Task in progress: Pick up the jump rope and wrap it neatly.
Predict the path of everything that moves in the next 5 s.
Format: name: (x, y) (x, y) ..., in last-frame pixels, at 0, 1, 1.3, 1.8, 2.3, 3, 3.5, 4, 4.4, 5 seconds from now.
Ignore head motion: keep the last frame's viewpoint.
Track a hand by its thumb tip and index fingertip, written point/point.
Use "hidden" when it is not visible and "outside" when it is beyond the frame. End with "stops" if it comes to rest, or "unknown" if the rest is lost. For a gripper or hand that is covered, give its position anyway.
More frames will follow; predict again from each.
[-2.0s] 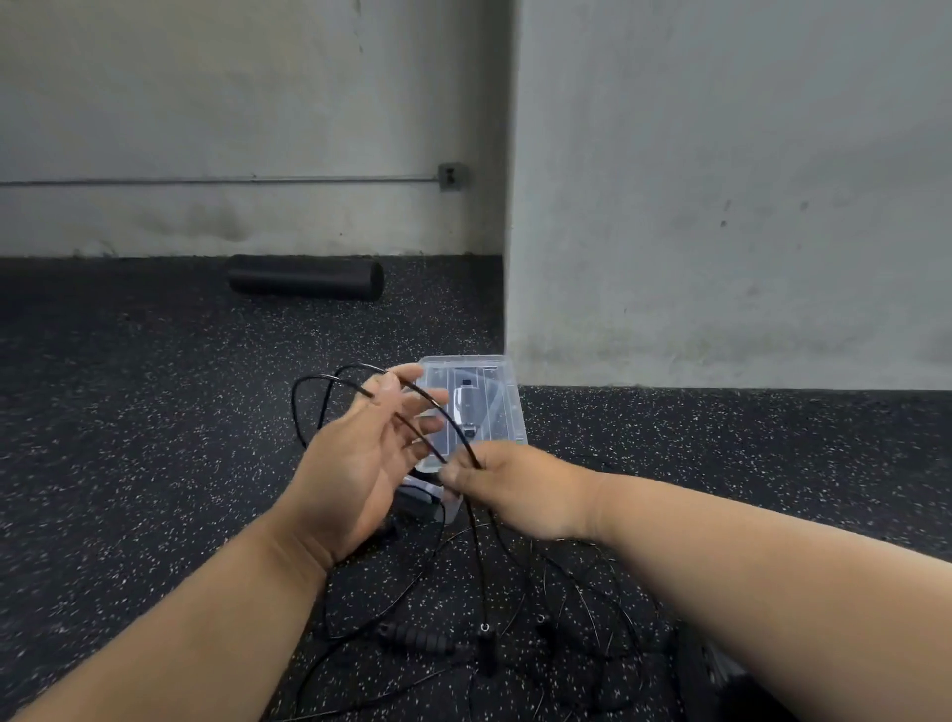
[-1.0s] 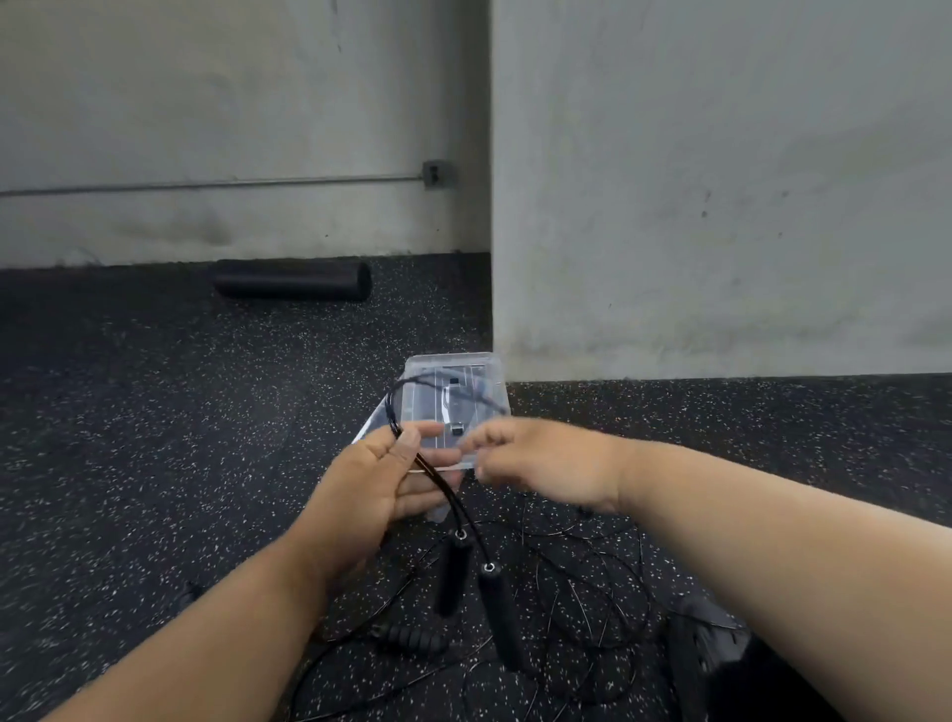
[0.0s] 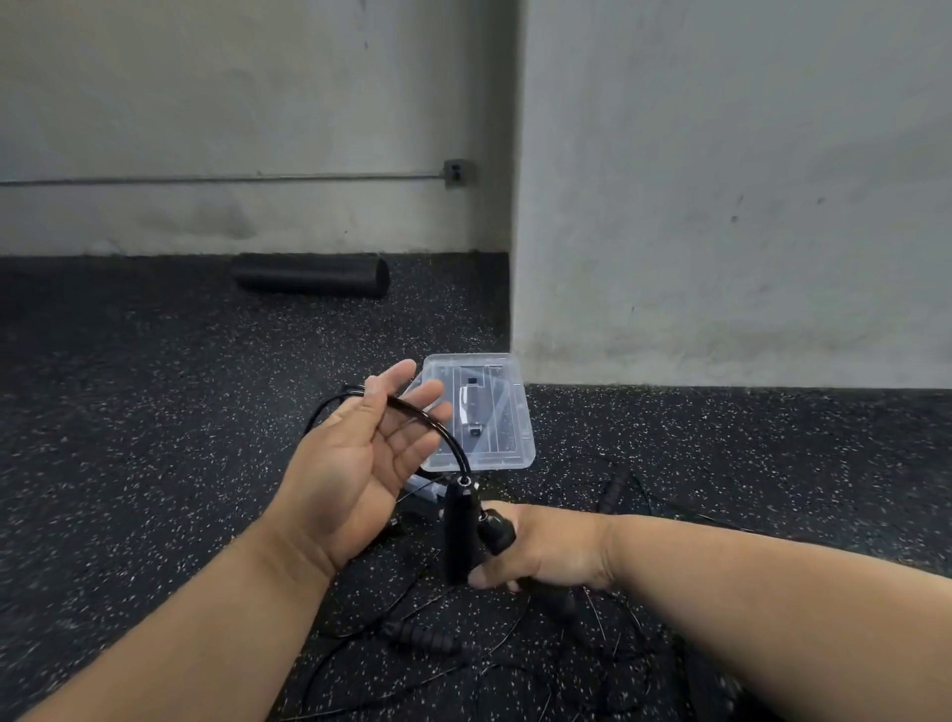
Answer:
black jump rope with foam handles: (466, 533) (492, 529) (487, 523) (472, 501) (467, 500) (479, 501) (444, 423) (348, 418) (451, 485) (490, 492)
left hand: (377, 378)/(412, 365) (476, 453)/(477, 444) (466, 453)/(467, 443) (438, 438)/(445, 439) (449, 445)/(443, 435) (489, 541)/(476, 499) (484, 459)/(487, 461) (390, 429)/(384, 437) (484, 544)/(466, 510) (490, 520)/(485, 527)
right hand: (473, 584)/(466, 557) (483, 481)/(478, 474) (470, 484)/(454, 455) (448, 542)/(453, 516) (454, 569)/(457, 521) (530, 494)/(516, 474) (477, 539)/(446, 483) (494, 481)/(541, 492) (530, 452)/(567, 451) (520, 428)/(551, 427)

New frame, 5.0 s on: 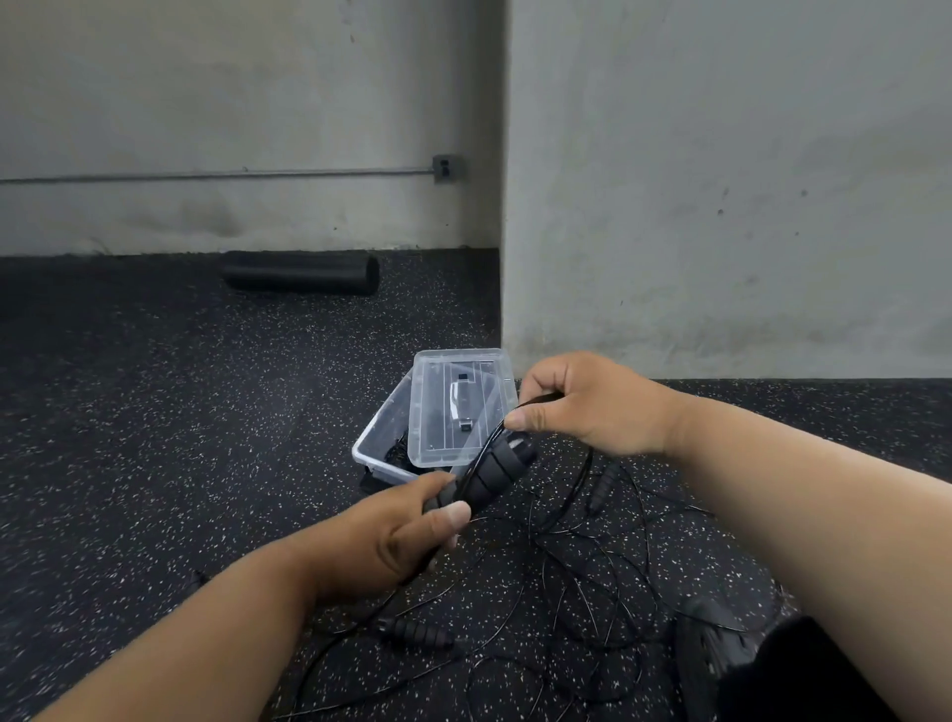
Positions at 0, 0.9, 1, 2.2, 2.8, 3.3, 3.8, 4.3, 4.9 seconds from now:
black jump rope with foam handles: (476, 485) (493, 500) (466, 473) (472, 508) (450, 468) (466, 490) (462, 477) (457, 471) (482, 498)
left hand: (474, 512)/(471, 520) (521, 578)/(510, 501) (500, 530)/(470, 477) (501, 577)/(481, 506) (487, 525)/(450, 442) (483, 555)/(466, 458) (463, 534)/(461, 447) (467, 530)/(454, 445) (486, 574)/(489, 497)
right hand: (505, 422)/(536, 419) (469, 468)/(495, 483) (467, 456)/(496, 481) (488, 499)/(489, 523) (442, 516)/(472, 523) (473, 547)/(485, 552) (493, 520)/(516, 529) (471, 531)/(489, 526) (524, 461)/(502, 463)

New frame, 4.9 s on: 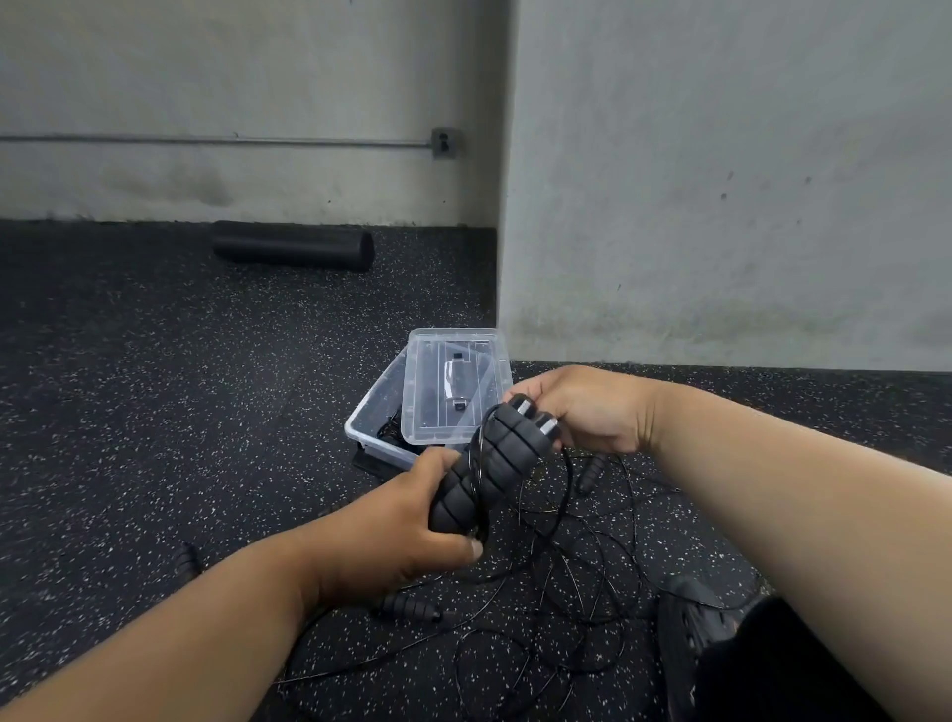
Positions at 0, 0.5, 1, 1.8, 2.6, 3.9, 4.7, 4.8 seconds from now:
black jump rope with foam handles: (479, 473) (437, 486) (429, 458) (403, 445) (457, 490) (494, 544) (489, 536) (489, 528)
left hand: (481, 547)/(487, 472) (453, 549)/(439, 503) (456, 498)/(436, 486) (424, 497)/(420, 477) (463, 563)/(470, 516) (462, 592)/(470, 540) (456, 571)/(467, 523) (457, 562)/(465, 519)
right hand: (521, 438)/(499, 439) (520, 443)/(566, 444) (553, 426)/(565, 421) (580, 371)/(581, 386) (552, 378)/(572, 392) (508, 433)/(509, 429) (476, 430)/(479, 430) (482, 435)/(492, 437)

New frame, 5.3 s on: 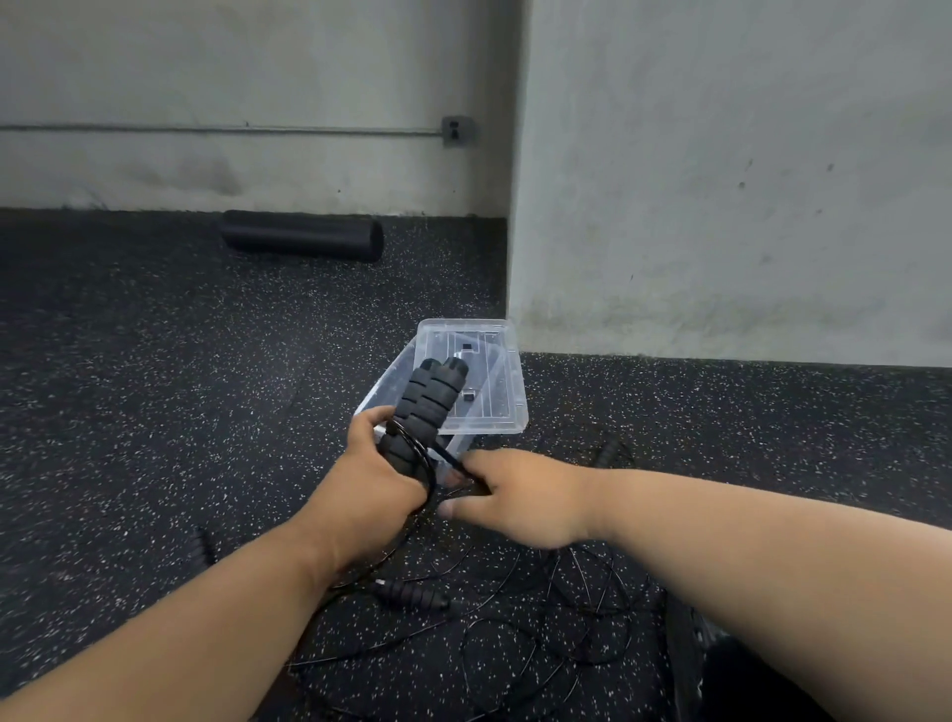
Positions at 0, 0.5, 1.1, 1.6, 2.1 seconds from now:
black jump rope with foam handles: (415, 426) (449, 433) (453, 432) (454, 436) (448, 429)
left hand: (421, 488)/(401, 404) (449, 493)/(434, 408) (456, 505)/(453, 419) (471, 505)/(447, 412) (464, 492)/(440, 414)
right hand: (441, 506)/(459, 503) (456, 485)/(505, 485) (462, 487)/(492, 490) (469, 490)/(499, 484) (476, 481)/(516, 474)

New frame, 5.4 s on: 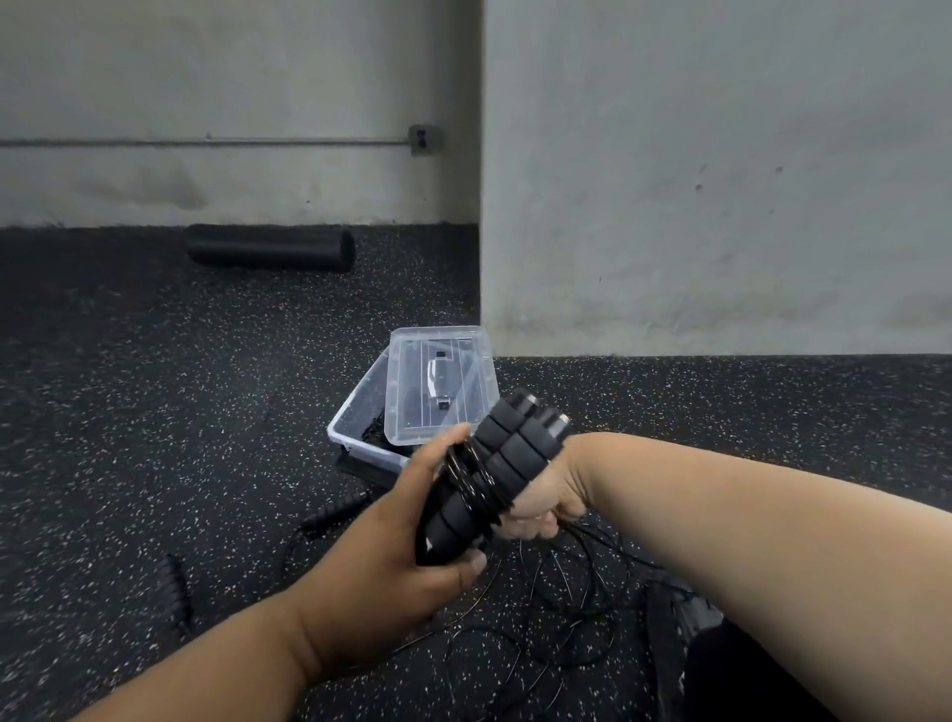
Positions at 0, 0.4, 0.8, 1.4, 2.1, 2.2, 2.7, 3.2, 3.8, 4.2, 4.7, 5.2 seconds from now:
black jump rope with foam handles: (479, 482) (401, 495) (494, 526) (425, 502) (482, 476) (457, 456) (411, 468) (490, 565) (411, 417) (411, 422) (411, 421) (445, 444)
left hand: (480, 554)/(471, 420) (384, 548)/(405, 450) (474, 588)/(498, 463) (409, 549)/(427, 442) (483, 564)/(466, 434) (462, 543)/(441, 429) (410, 535)/(396, 428) (450, 634)/(495, 512) (428, 508)/(428, 436) (433, 499)/(428, 435) (442, 484)/(432, 436) (451, 520)/(466, 474)
right hand: (493, 528)/(513, 526) (458, 504)/(465, 510) (492, 471)/(509, 467) (466, 530)/(483, 529) (457, 462)/(473, 479) (468, 448)/(474, 468) (455, 538)/(470, 538) (484, 534)/(487, 507) (461, 451)/(449, 453) (471, 458)/(456, 459) (444, 461)/(438, 475) (510, 409)/(514, 416)

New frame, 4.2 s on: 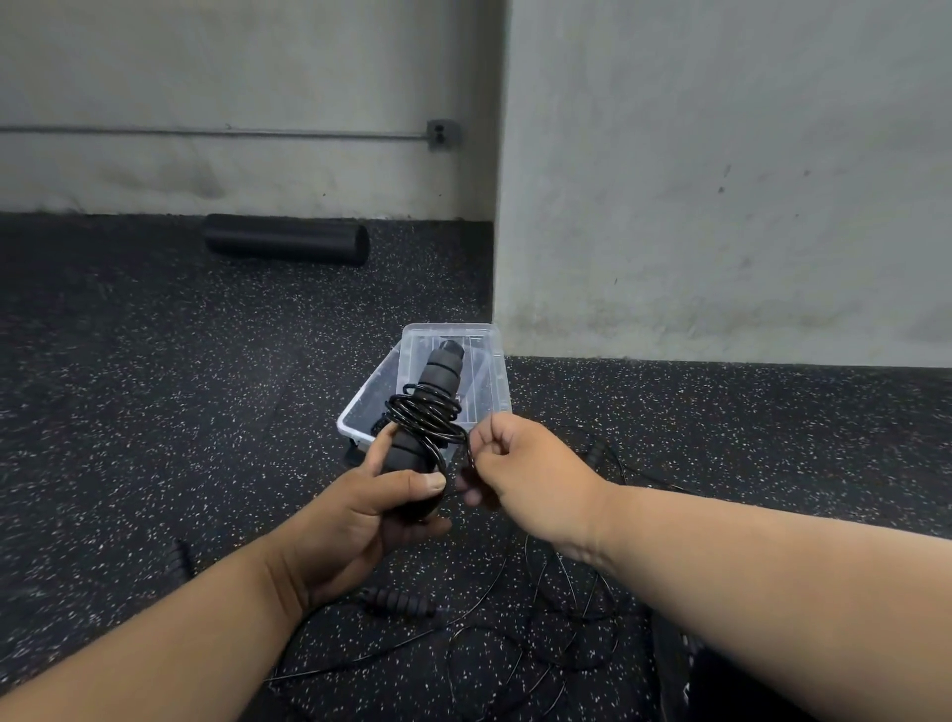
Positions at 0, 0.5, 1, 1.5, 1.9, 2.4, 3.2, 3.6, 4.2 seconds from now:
black jump rope with foam handles: (424, 418) (424, 417) (457, 442) (467, 456) (476, 465) (493, 512) (484, 499) (497, 492) (461, 445)
left hand: (445, 498)/(440, 432) (454, 483)/(444, 433) (463, 519)/(478, 473) (466, 547)/(486, 476) (471, 564)/(472, 452) (473, 593)/(489, 475) (440, 584)/(478, 461) (463, 591)/(496, 449) (448, 543)/(452, 410)
right hand: (483, 457)/(468, 458) (456, 460)/(450, 473) (523, 409)/(527, 417) (527, 368)/(549, 378) (518, 385)/(552, 415) (514, 383)/(486, 337) (555, 345)/(507, 325) (524, 388)/(497, 403) (549, 389)/(515, 362)

